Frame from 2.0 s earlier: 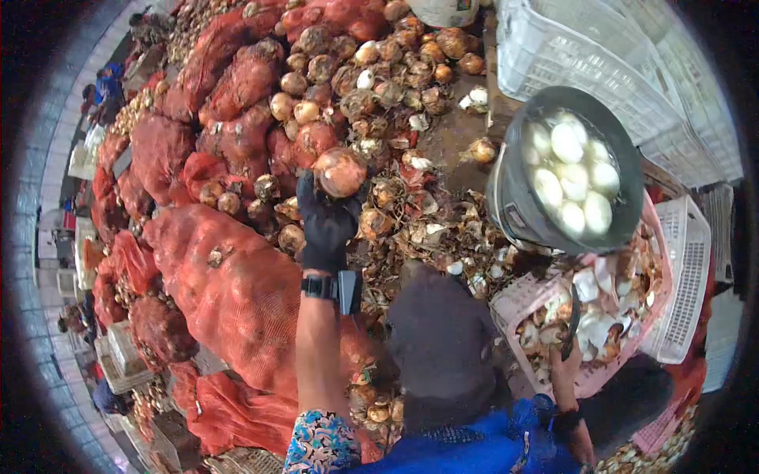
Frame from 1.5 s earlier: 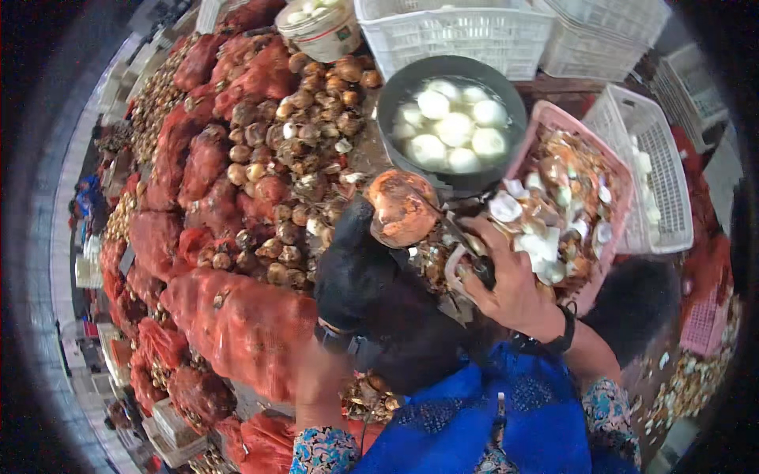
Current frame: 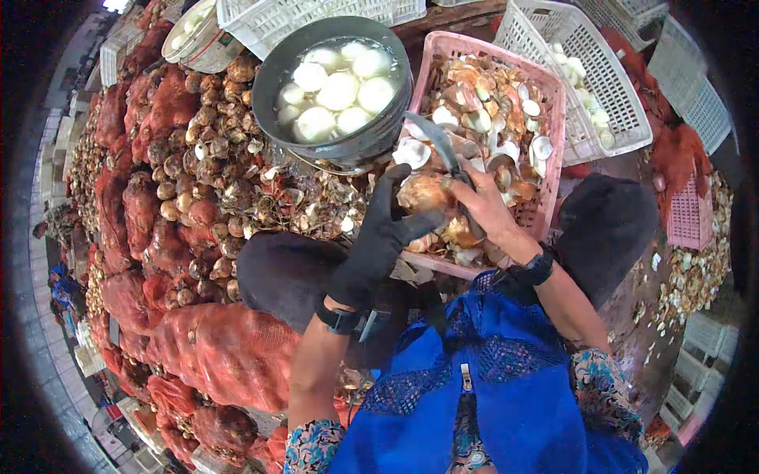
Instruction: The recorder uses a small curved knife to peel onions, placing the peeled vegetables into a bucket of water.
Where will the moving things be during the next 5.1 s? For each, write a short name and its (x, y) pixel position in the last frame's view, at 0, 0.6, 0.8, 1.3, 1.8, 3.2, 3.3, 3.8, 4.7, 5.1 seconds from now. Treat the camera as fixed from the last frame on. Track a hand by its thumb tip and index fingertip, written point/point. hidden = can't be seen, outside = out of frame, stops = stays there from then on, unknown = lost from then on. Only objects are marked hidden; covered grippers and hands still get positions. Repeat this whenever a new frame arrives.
small curved knife: (444, 148) (457, 217) (438, 213) (439, 217) (449, 203) (409, 213) (421, 214) (427, 206) (411, 211) (425, 191)
onion: (425, 197) (406, 205) (407, 208) (410, 205) (409, 211) (368, 189) (373, 189) (356, 184) (344, 181) (354, 186)
left hand: (438, 213)/(416, 170) (434, 228)/(398, 185) (433, 227)/(394, 190) (436, 227)/(395, 192) (434, 236)/(401, 184) (361, 182)/(372, 166) (353, 182)/(369, 166) (346, 182)/(354, 166) (352, 172)/(335, 169) (353, 183)/(352, 167)
right hand: (447, 181)/(444, 175) (454, 226)/(456, 202) (459, 238)/(456, 215) (466, 244)/(461, 218) (463, 220)/(459, 191) (411, 229)/(417, 204) (425, 241)/(433, 211) (445, 244)/(450, 217) (426, 233)/(432, 215) (444, 228)/(445, 208)

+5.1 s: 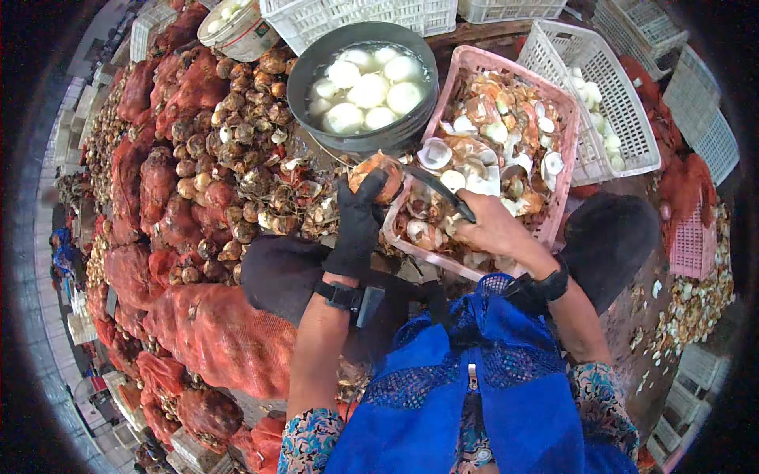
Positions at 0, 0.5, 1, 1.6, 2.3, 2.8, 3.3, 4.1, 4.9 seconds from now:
small curved knife: (441, 190) (462, 183) (419, 154) (439, 130) (448, 142) (429, 152) (436, 144) (429, 147) (437, 147)
onion: (376, 178) (380, 181) (404, 201) (402, 190) (407, 189) (410, 195) (409, 190) (411, 199) (418, 208)
left hand: (376, 174)/(375, 161) (371, 176)/(385, 163) (411, 200)/(409, 179) (412, 188)/(407, 169) (394, 181)/(414, 167) (403, 189)/(413, 173) (397, 184)/(408, 168) (393, 186)/(414, 174) (421, 200)/(426, 181)
right hand: (456, 226)/(458, 207) (473, 227)/(480, 220) (434, 200)/(439, 184) (447, 179)/(457, 177) (449, 188)/(465, 178) (438, 199)/(439, 182) (442, 196)/(442, 183) (448, 196)/(446, 156) (454, 198)/(458, 193)

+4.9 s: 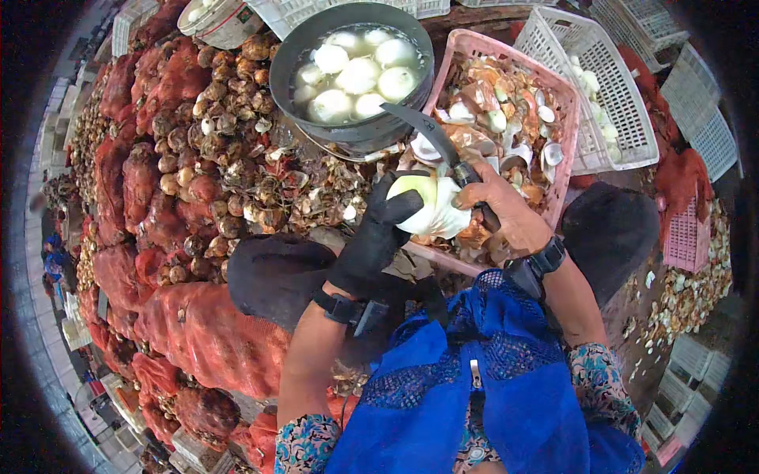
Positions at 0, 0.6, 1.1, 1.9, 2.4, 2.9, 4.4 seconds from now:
small curved knife: (436, 137) (464, 116) (478, 123) (525, 105) (504, 123) (520, 121) (549, 117)
onion: (415, 203) (421, 195) (426, 198) (386, 169) (235, 189) (357, 78) (357, 78)
left hand: (420, 196)/(424, 174) (416, 194)/(426, 173) (403, 195)/(433, 168) (331, 167)/(379, 150) (227, 181)/(256, 156) (241, 122)/(254, 107) (242, 219)/(229, 222)
right hand: (455, 193)/(458, 187) (484, 188)/(467, 156) (486, 212)/(467, 190) (519, 140)/(527, 131) (504, 154)/(508, 147) (519, 149)/(524, 145) (542, 155)/(551, 140)

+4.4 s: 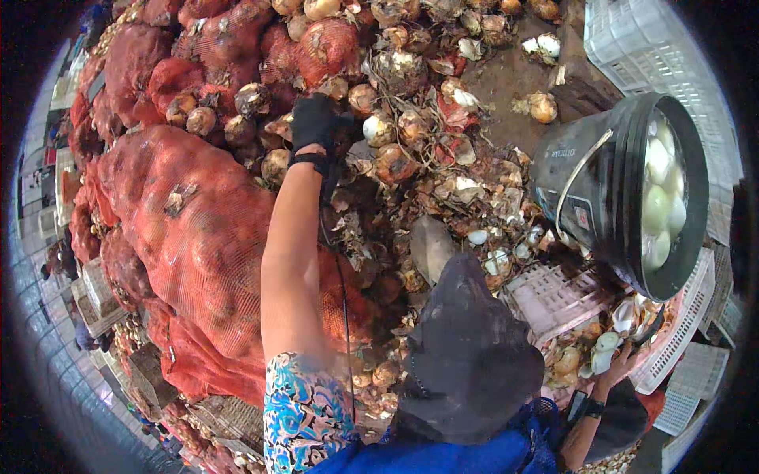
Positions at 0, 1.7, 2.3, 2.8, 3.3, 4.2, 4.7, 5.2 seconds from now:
small curved knife: (651, 328) (652, 327) (602, 384) (589, 355) (590, 346) (603, 332) (598, 329) (620, 324)
onion: (331, 91) (624, 377) (604, 361) (598, 352) (600, 364) (596, 338) (598, 347) (601, 369)
left hand: (349, 117)/(326, 106) (591, 402)/(630, 350) (596, 393)/(614, 329) (607, 354)/(612, 323) (616, 354)/(618, 335) (618, 326)/(617, 300) (617, 331)/(617, 320) (619, 351)/(621, 344)
right hand: (625, 343)/(635, 336) (632, 353)/(623, 344) (584, 398)/(605, 388) (566, 386)/(588, 374) (570, 373)/(600, 354) (574, 363)/(614, 340) (578, 354)/(616, 327) (590, 355)/(608, 340)

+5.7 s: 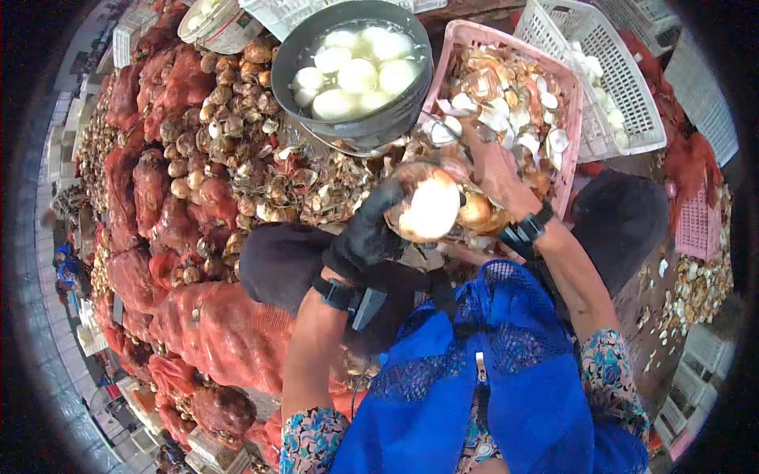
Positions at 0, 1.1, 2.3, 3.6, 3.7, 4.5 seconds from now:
small curved knife: (454, 137) (450, 175) (440, 197) (443, 169) (443, 171) (422, 168)
onion: (423, 203) (411, 183) (407, 190) (399, 170) (397, 170) (379, 163)
left hand: (400, 182)/(436, 169) (408, 186)/(407, 156) (425, 201)/(411, 175) (408, 186)/(398, 151) (405, 185)/(389, 149) (390, 163)/(378, 145)
right hand: (471, 157)/(471, 131) (456, 201)/(457, 168) (472, 221)/(474, 205) (462, 213)/(466, 187) (460, 217)/(463, 190) (435, 200)/(437, 181)

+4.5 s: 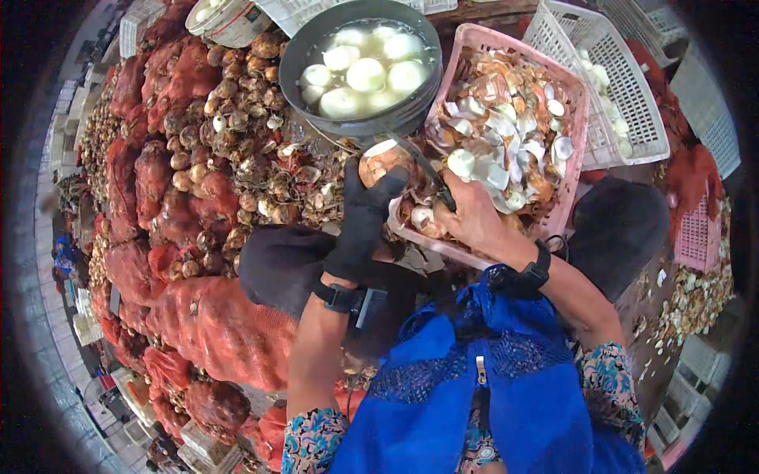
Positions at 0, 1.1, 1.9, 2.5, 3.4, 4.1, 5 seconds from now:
small curved knife: (429, 172) (447, 208) (435, 193) (453, 175) (466, 150) (452, 121) (447, 143)
onion: (387, 166) (370, 161) (376, 163) (383, 171) (403, 180) (417, 186) (422, 185)
left hand: (398, 165)/(386, 147) (349, 155)/(372, 140) (389, 159)/(368, 154) (389, 166)/(378, 155) (413, 178)/(405, 160) (436, 207)/(424, 162) (424, 193)/(422, 166)
right hand: (441, 205)/(443, 186) (461, 235)/(466, 213) (455, 227)/(462, 209) (476, 212)/(472, 191) (465, 199)/(482, 189) (452, 169)/(457, 164) (456, 192)/(460, 174)

